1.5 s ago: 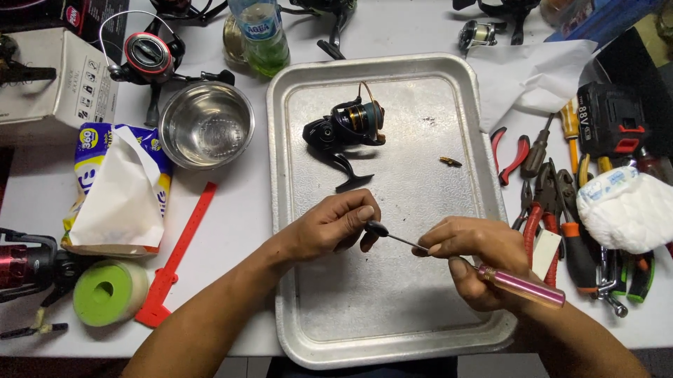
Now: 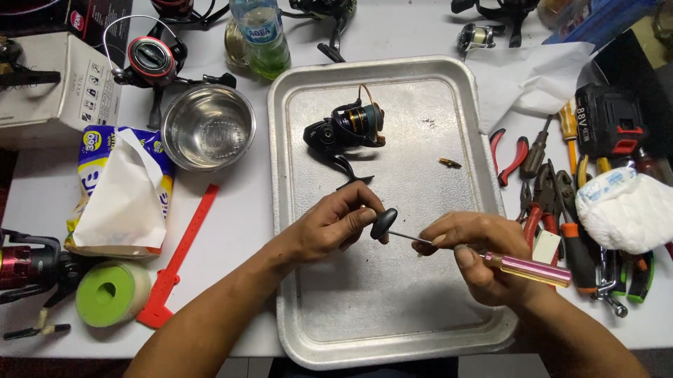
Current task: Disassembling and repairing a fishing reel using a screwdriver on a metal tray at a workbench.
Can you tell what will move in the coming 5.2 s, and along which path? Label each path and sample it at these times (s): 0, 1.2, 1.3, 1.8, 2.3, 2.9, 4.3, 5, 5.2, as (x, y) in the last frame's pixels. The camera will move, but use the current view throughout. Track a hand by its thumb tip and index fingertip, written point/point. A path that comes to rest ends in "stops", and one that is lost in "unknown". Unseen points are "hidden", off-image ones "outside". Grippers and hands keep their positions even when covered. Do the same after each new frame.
pink-handled screwdriver: (481, 256) (488, 248) (492, 248) (498, 247) (499, 254) (492, 265) (498, 246) (507, 251) (501, 255)
reel handle with black knob: (376, 225) (379, 229) (373, 222) (375, 230) (380, 227) (381, 224) (382, 237) (375, 230) (373, 229)
left hand: (375, 213)/(389, 216) (373, 220)/(385, 215) (369, 217)/(380, 212) (369, 223)/(378, 216) (373, 223)/(380, 216) (372, 225)/(376, 215) (379, 230)/(392, 230) (370, 217)/(383, 220) (369, 213)/(382, 219)
right hand: (460, 251)/(439, 249) (465, 249)/(447, 255) (471, 247)/(451, 254) (480, 243)/(455, 243) (477, 250)/(453, 248) (471, 252)/(454, 253) (485, 244)/(461, 236) (489, 240)/(472, 234) (484, 244)/(469, 240)

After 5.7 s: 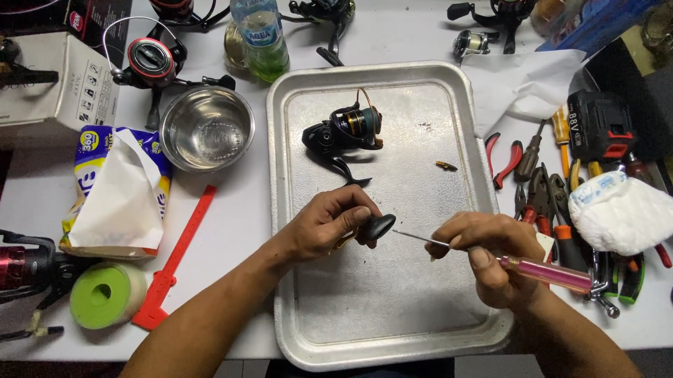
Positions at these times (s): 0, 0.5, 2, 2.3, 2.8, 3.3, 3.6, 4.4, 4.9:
pink-handled screwdriver: (492, 259) (488, 263) (474, 266) (477, 262) (480, 258) (481, 253) (478, 262) (472, 271) (465, 273)
left hand: (369, 214)/(380, 220) (370, 215)/(380, 220) (373, 218)/(381, 222) (375, 217)/(381, 222) (375, 218)/(381, 225) (370, 204)/(381, 220) (370, 202)/(382, 220) (374, 212)/(379, 241) (375, 218)/(380, 243)
right hand: (473, 248)/(456, 245) (468, 252)/(453, 248) (454, 255)/(437, 255) (457, 256)/(435, 256) (457, 252)/(439, 253) (464, 248)/(444, 250) (461, 252)/(441, 250) (453, 263)/(434, 261) (445, 261)/(427, 263)

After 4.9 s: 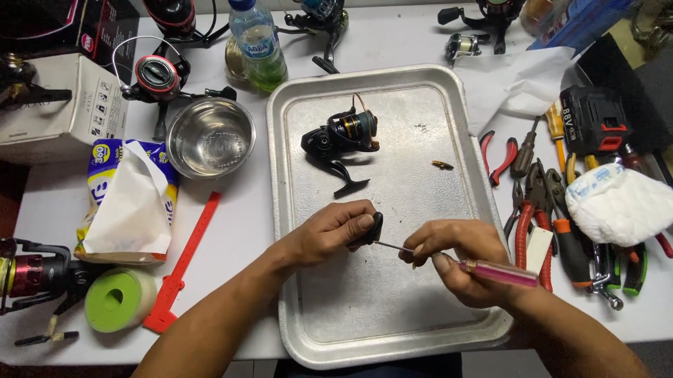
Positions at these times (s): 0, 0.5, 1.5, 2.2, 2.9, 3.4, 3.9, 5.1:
pink-handled screwdriver: (457, 262) (461, 252) (460, 250) (409, 240) (459, 209) (467, 210) (477, 199) (475, 257)
reel handle with black knob: (369, 229) (366, 232) (371, 237) (373, 242) (343, 203) (346, 206) (361, 214) (367, 236)
left hand: (372, 215)/(378, 239) (365, 214)/(373, 242) (372, 226)/(377, 246) (373, 230)/(381, 252) (352, 221)/(351, 216) (380, 221)/(356, 215) (377, 232)/(376, 217) (396, 246)/(377, 255)
right hand: (438, 252)/(421, 255) (445, 249)/(426, 253) (440, 245)/(425, 254) (408, 232)/(395, 252) (454, 201)/(437, 213) (458, 202)/(439, 210) (467, 198)/(447, 199) (442, 252)/(428, 244)

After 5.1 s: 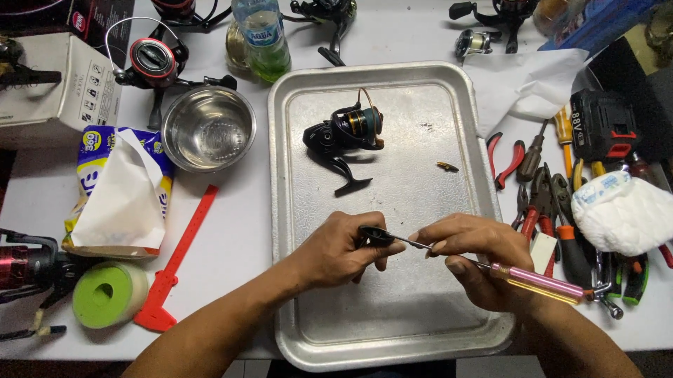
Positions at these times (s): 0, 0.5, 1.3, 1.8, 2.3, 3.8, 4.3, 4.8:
pink-handled screwdriver: (486, 267) (480, 264) (481, 266) (477, 258) (477, 262) (466, 268) (466, 269) (459, 273)
left hand: (401, 250)/(380, 258) (397, 244)/(370, 251) (396, 250)/(375, 255) (394, 250)/(375, 256) (403, 252)/(390, 275) (404, 247)/(389, 272) (396, 245)/(372, 255) (397, 246)/(385, 260)
right hand: (452, 261)/(437, 251) (443, 263)/(433, 252) (450, 265)/(438, 251) (447, 256)/(432, 246) (442, 261)/(429, 247) (433, 266)/(422, 250) (434, 266)/(425, 254) (426, 276)/(419, 255)

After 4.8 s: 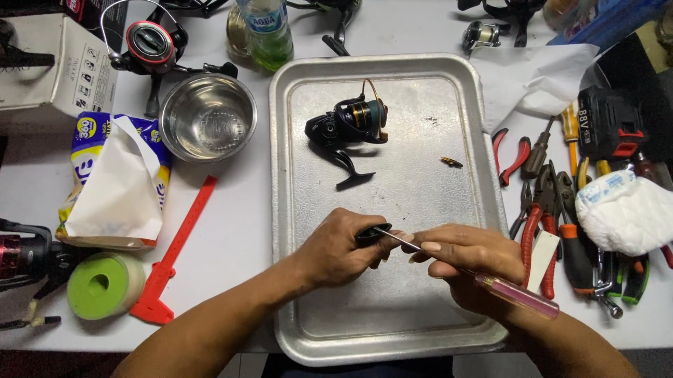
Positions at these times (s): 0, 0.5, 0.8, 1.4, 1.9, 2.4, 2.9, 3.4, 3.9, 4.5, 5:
pink-handled screwdriver: (467, 272) (473, 270) (467, 266) (440, 292) (460, 277) (443, 283) (460, 279) (440, 284) (468, 272) (464, 274) (462, 274)
reel handle with black knob: (370, 234) (368, 230) (371, 233) (370, 231) (371, 234) (376, 239) (372, 235) (376, 242) (367, 234) (368, 239) (367, 247)
left hand: (402, 243)/(389, 256) (402, 237)/(380, 264) (403, 239)/(379, 265) (404, 237)/(372, 270) (403, 240)/(370, 267) (410, 245)/(375, 277) (403, 243)/(371, 270) (408, 247)/(379, 277) (402, 241)/(366, 267) (400, 250)/(361, 273) (395, 270)/(366, 284)
right hand: (433, 274)/(426, 253) (444, 268)/(434, 249) (435, 260)/(430, 249) (408, 279)/(412, 257) (422, 268)/(418, 248) (409, 273)/(413, 252) (423, 271)/(419, 250) (405, 272)/(408, 253) (441, 265)/(432, 250) (432, 264)/(421, 253) (426, 271)/(414, 259)

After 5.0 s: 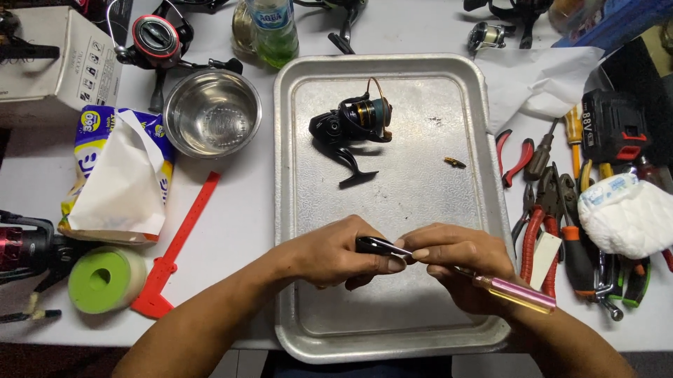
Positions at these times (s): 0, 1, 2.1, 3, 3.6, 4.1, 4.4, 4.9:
pink-handled screwdriver: (467, 275) (473, 252) (518, 223) (485, 282) (477, 286) (474, 287) (469, 290) (465, 297)
reel handle with black knob: (371, 247) (373, 253) (356, 217) (377, 239) stops
left hand: (400, 270)/(370, 284) (403, 275)/(362, 276) (393, 226)/(381, 235) (399, 234)/(373, 237) (399, 232)/(372, 234) stops
right hand: (431, 271)/(419, 259) (449, 258)/(430, 252) (491, 220)/(476, 216) (450, 264)/(439, 260) (442, 268)/(433, 266) (435, 270)/(427, 268) (432, 275)/(424, 270) (428, 279)/(420, 275)

